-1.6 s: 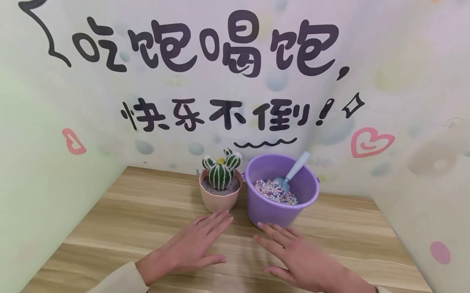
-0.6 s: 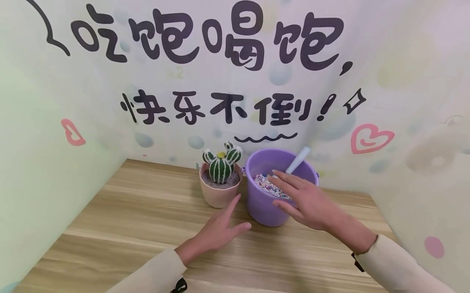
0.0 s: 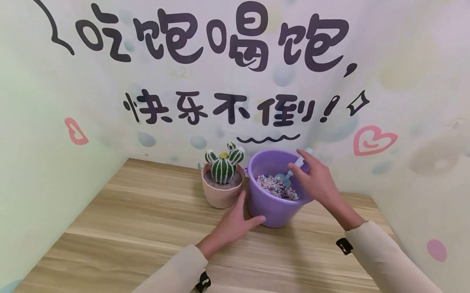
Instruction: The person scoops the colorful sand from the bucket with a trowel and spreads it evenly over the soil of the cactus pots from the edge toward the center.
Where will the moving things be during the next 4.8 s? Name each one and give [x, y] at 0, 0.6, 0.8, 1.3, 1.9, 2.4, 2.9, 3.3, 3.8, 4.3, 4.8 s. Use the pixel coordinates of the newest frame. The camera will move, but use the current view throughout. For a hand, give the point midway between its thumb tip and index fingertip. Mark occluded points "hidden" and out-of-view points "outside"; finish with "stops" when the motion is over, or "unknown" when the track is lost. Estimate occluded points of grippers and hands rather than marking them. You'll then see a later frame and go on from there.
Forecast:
left hand: [252, 201] [257, 195] [258, 194] [261, 191] unknown
right hand: [292, 156] [309, 146] [309, 147] [305, 148] [296, 152] [298, 156] [295, 156] [296, 156] stops

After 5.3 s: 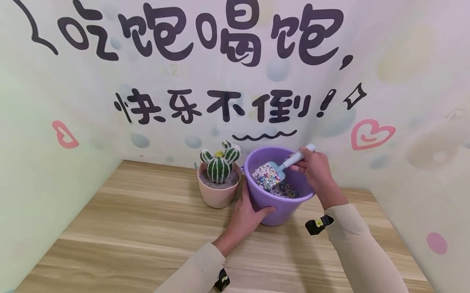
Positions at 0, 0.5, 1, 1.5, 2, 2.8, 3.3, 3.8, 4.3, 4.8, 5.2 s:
light blue trowel: [286, 164] [286, 163] [288, 161] [292, 160] [298, 164] [297, 177] [296, 184] [294, 190] [290, 195] [287, 200] [285, 205]
left hand: [257, 191] [257, 190] [256, 191] [256, 193] [251, 197] [240, 199] [222, 190] [213, 180] [214, 178] [213, 179] [212, 183]
right hand: [298, 149] [303, 147] [306, 146] [313, 145] [323, 150] [323, 164] [323, 172] [321, 178] [319, 182] [317, 188] [315, 192]

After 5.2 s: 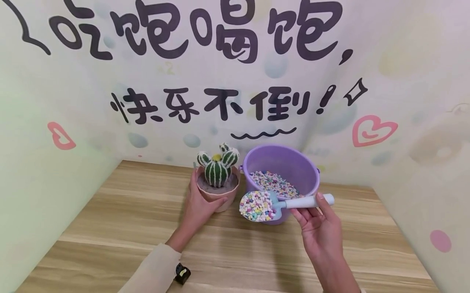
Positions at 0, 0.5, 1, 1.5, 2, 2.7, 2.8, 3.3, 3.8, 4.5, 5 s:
light blue trowel: [284, 204] [279, 209] [273, 211] [271, 210] [270, 210] [269, 209] [269, 209] [266, 207] [262, 203] [266, 201] [266, 201]
cactus in a pink pot: [217, 184] [217, 192] [217, 199] [217, 202] stops
left hand: [211, 182] [210, 191] [212, 198] [213, 202] stops
right hand: [315, 191] [310, 198] [303, 200] [300, 202] [298, 202] [297, 202] [297, 202] [292, 199] [285, 193] [289, 191] [289, 190]

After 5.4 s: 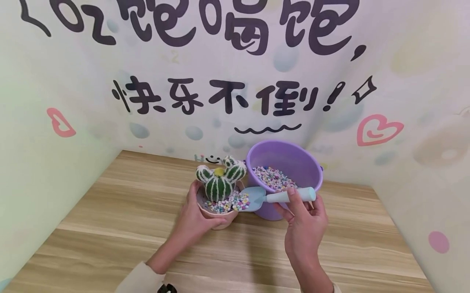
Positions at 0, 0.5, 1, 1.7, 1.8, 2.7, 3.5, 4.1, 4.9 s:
light blue trowel: [269, 198] [269, 197] [268, 195] [265, 189] [265, 188] [284, 169] [302, 152] [302, 153] [288, 152]
right hand: [293, 187] [291, 186] [286, 184] [276, 180] [276, 179] [302, 155] [320, 135] [312, 136] [296, 137]

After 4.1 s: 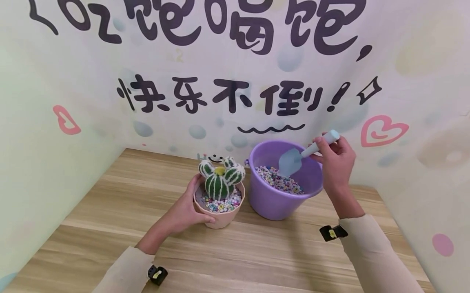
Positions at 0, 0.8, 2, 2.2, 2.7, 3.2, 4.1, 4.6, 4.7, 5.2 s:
light blue trowel: [305, 153] [292, 152] [289, 155] [288, 157] [287, 160] stops
right hand: [316, 136] [299, 137] [299, 140] [297, 142] [294, 144] [296, 144] [296, 146] stops

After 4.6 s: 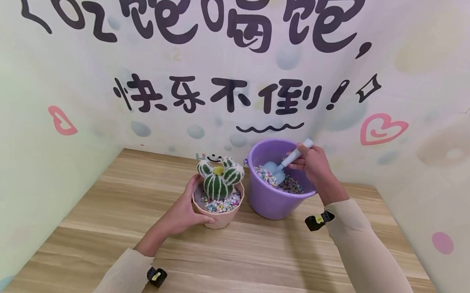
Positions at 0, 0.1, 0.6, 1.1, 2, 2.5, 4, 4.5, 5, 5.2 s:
light blue trowel: [285, 163] [285, 163] [285, 162] [285, 160] [292, 154] [300, 155] [302, 173] [299, 184] [294, 191] [292, 196]
right hand: [295, 146] [296, 146] [298, 146] [300, 144] [312, 141] [321, 142] [330, 162] [326, 173] [321, 179] [319, 183]

